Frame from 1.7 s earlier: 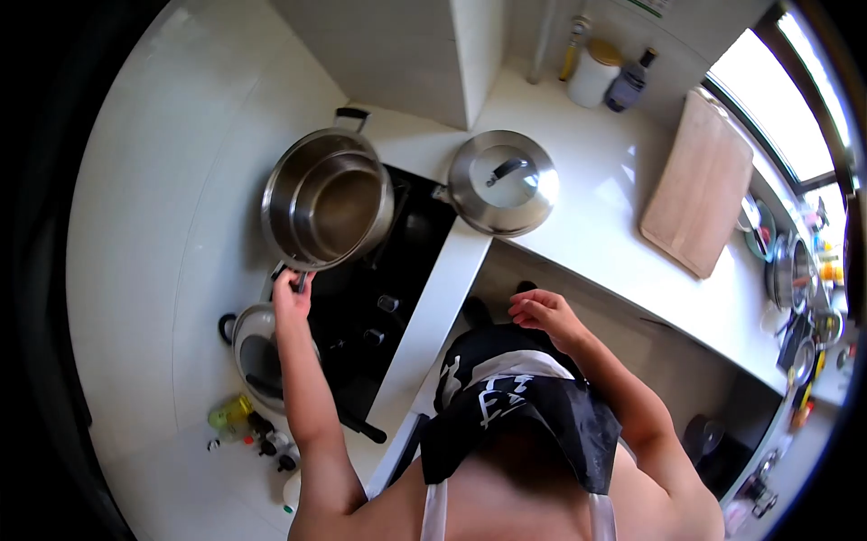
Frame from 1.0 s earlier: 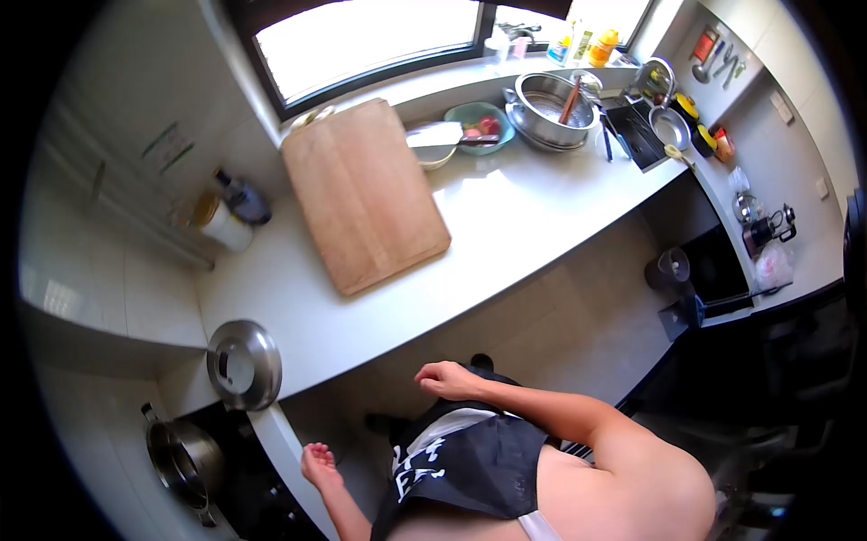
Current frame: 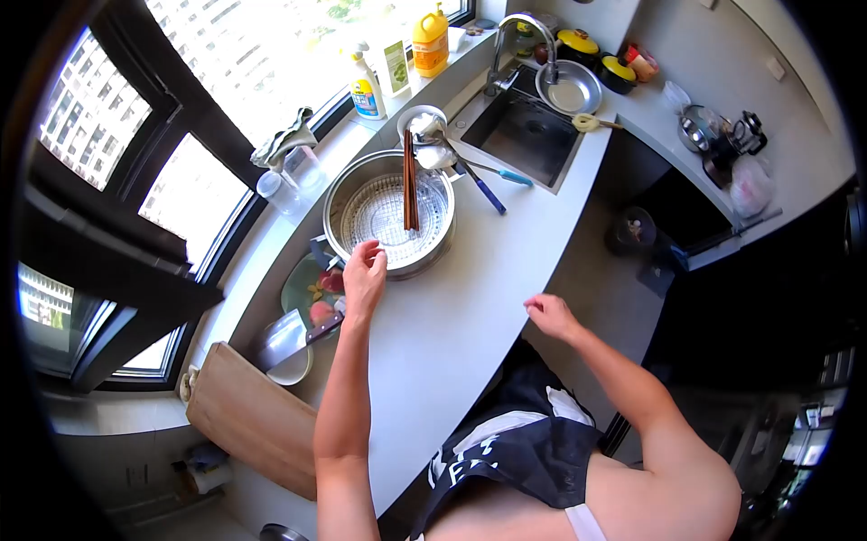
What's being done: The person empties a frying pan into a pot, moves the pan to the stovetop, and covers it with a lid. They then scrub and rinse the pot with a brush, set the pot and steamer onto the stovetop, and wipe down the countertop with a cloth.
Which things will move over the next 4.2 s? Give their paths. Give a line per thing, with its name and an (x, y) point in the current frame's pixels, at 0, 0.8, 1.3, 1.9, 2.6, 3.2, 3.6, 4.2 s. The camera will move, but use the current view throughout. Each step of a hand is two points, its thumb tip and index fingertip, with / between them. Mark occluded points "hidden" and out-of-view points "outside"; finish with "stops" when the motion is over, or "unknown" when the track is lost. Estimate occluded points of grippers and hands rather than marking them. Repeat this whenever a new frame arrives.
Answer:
bunch of brown chopsticks: (409, 180) (402, 168) (385, 171) (393, 181) (449, 142) (477, 167) (489, 176) (546, 190)
steel spatula with light blue handle: (467, 164) (468, 165) (462, 135) (459, 135) (469, 113) (470, 141) (478, 136) (536, 142)
steel ladle with dark blue handle: (463, 165) (463, 165) (463, 165) (454, 159) (458, 124) (461, 137) (472, 133) (532, 147)
left hand: (382, 251)/(377, 241) (413, 189)/(400, 188) (397, 179)/(396, 179) (404, 176)/(402, 177) (457, 147)/(443, 144) (477, 167)/(440, 147) (380, 186)/(369, 181) (335, 250)/(333, 241)
right hand: (530, 303)/(527, 300) (486, 173)/(484, 171) (468, 154)/(465, 156) (463, 154)/(458, 151) (456, 139)/(455, 137) (458, 152)/(456, 157) (469, 147)/(471, 153) (532, 168)/(534, 172)

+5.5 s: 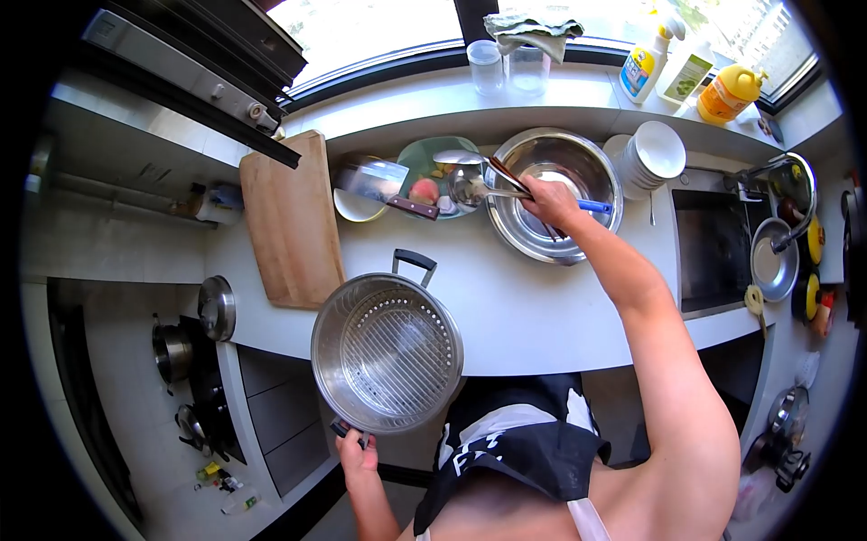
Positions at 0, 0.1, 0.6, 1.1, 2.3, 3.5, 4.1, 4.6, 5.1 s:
perforated steel steamer basket: (387, 353) (388, 355) (387, 351) (384, 344) (298, 427) (151, 374) (160, 352) stops
steel spatula with light blue handle: (512, 195) (508, 194) (505, 189) (601, 205) hidden (241, 357) (195, 376) (182, 367) (179, 414)
steel ladle with dark blue handle: (515, 183) (513, 183) (519, 182) (588, 200) (591, 210) hidden hidden hidden hidden
left hand: (360, 426)/(349, 412) (361, 427)/(350, 412) (356, 423)/(346, 407) (355, 416)/(346, 399) (305, 490)/(298, 478) (161, 414)/(159, 404) (161, 387)/(162, 378) (155, 392)/(160, 391) (182, 435)/(185, 435)
right hand: (523, 196)/(529, 185) (523, 197)/(528, 186) (516, 195)/(514, 171) (599, 210)/(602, 203) (601, 236)/(608, 219) (251, 373)/(254, 366) (201, 386)/(203, 379) (187, 373)/(188, 367) (182, 414)/(183, 412)

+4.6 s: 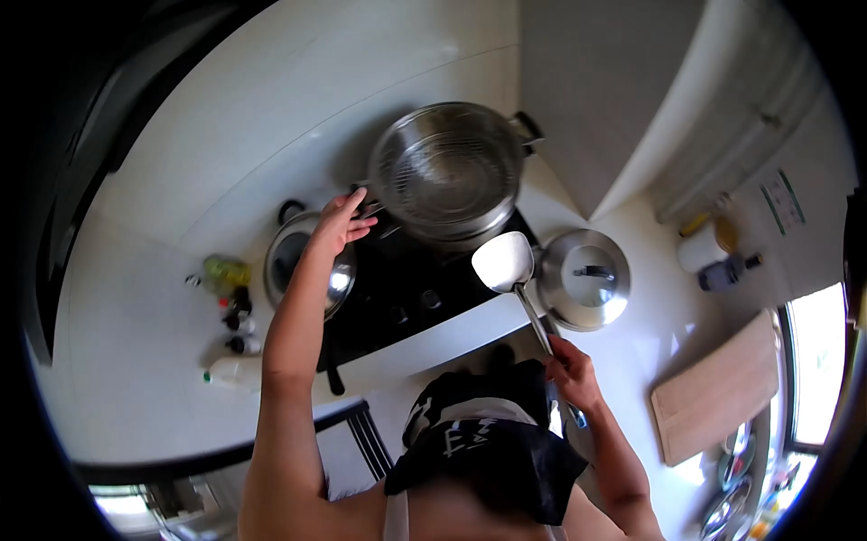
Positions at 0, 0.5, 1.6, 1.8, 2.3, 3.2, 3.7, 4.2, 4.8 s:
steel spatula with light blue handle: (531, 318) (394, 325) (322, 305) (319, 311) (319, 307) (331, 339) stops
steel and glass wok lid with long black handle: (309, 265) (306, 271) (235, 296) (242, 296) (242, 285) (299, 275) (305, 275) (310, 269) (310, 269)
left hand: (355, 193)/(356, 195) (286, 262)/(288, 265) (206, 291)/(211, 294) (210, 291)/(216, 294) (211, 280)/(215, 283) (280, 260)/(279, 267) (284, 263)/(285, 269) (262, 315)/(258, 309) (313, 328)/(311, 321)
right hand: (549, 357)/(545, 339) (413, 347)/(410, 335) (321, 311)/(330, 303) (325, 324)/(336, 312) (336, 343)/(343, 330) (372, 345)/(377, 346) (445, 353)/(440, 354) (585, 305)/(590, 291) (602, 261)/(594, 255)

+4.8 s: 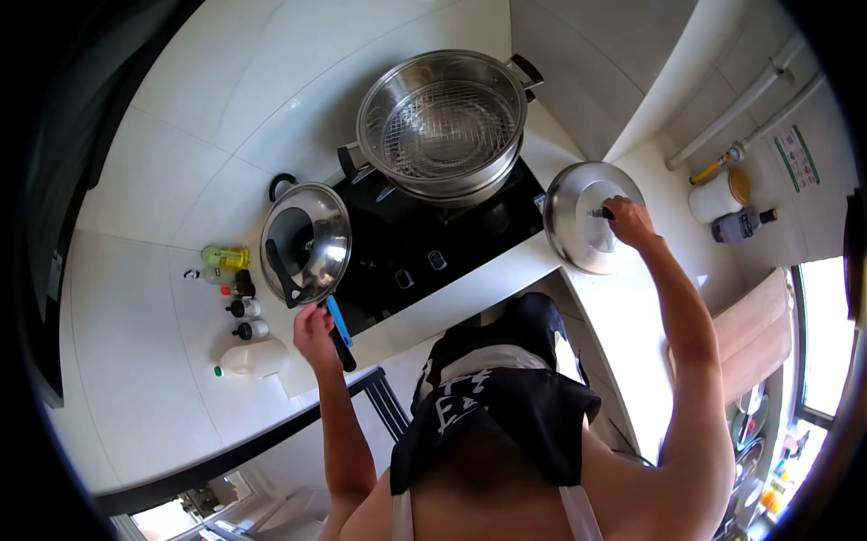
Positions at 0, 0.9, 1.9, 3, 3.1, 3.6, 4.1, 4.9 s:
domed steel steamer lid: (595, 216) (455, 100) stops
left hand: (314, 306)/(312, 299) (343, 187)/(343, 181) (419, 290)/(426, 287) (581, 481)/(578, 477) (584, 499)/(584, 495) (646, 499)/(646, 495) (687, 525)/(689, 515) (697, 503)/(694, 502)
right hand: (615, 212)/(606, 205) (462, 55)/(438, 39) (561, 161)/(556, 143) (517, 515)/(518, 511) (522, 527)/(523, 523) (527, 531)/(527, 528) outside outside

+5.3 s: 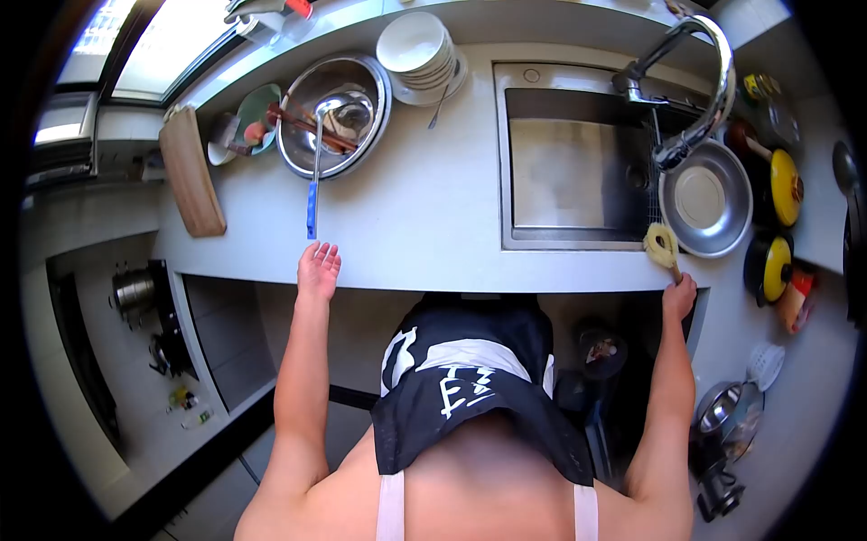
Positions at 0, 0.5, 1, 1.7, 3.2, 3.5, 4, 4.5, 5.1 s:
wooden-handled dish brush: (664, 250) (532, 212) (375, 208) (354, 190) (415, 136) (523, 135) (573, 150) (572, 220) (600, 184)
left hand: (320, 233)/(325, 235) (341, 281)/(345, 279) (332, 304)/(337, 302) (336, 296)/(341, 292) (340, 305)/(343, 304) (347, 321)/(350, 320) (340, 314)/(343, 312) (351, 304)/(354, 303) (369, 303)/(371, 302)
right hand: (676, 285)/(685, 274) (523, 266)/(530, 239) (427, 235)/(420, 214) (390, 214)/(380, 196) (456, 164)/(446, 148) (525, 178)/(526, 161) (552, 189)/(556, 170) (563, 277)/(564, 254) (599, 250)/(613, 231)

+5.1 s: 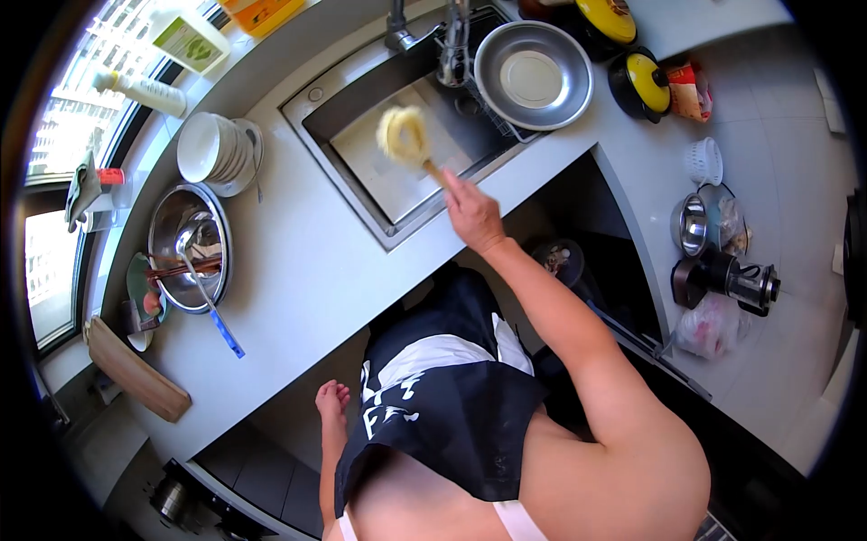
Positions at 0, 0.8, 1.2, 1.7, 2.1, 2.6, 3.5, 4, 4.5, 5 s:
wooden-handled dish brush: (409, 142) (597, 142) (415, 170) (531, 154) (617, 152) (600, 139) (581, 146) (581, 124) (576, 110) (577, 106)
shallow steel basin: (532, 76) (532, 76) (532, 76) (532, 76) (534, 75) (510, 115) (420, 129) (407, 135) stops
left hand: (333, 378)/(334, 376) (359, 339)/(361, 335) (371, 276)/(374, 273) (500, 152)/(495, 151) (533, 120)/(539, 126) (491, 175)/(493, 181) (420, 169)/(422, 173) (406, 172)/(405, 177) (397, 218)/(395, 217) (112, 235)/(94, 226)
right hand: (451, 192)/(450, 168) (594, 175)/(598, 162) (455, 211)/(444, 189) (564, 193)/(558, 176) (632, 188)/(630, 178) (617, 176)/(614, 166) (605, 186)/(603, 172) (608, 159)/(606, 163) (602, 134)/(602, 132) (591, 160)/(590, 148)

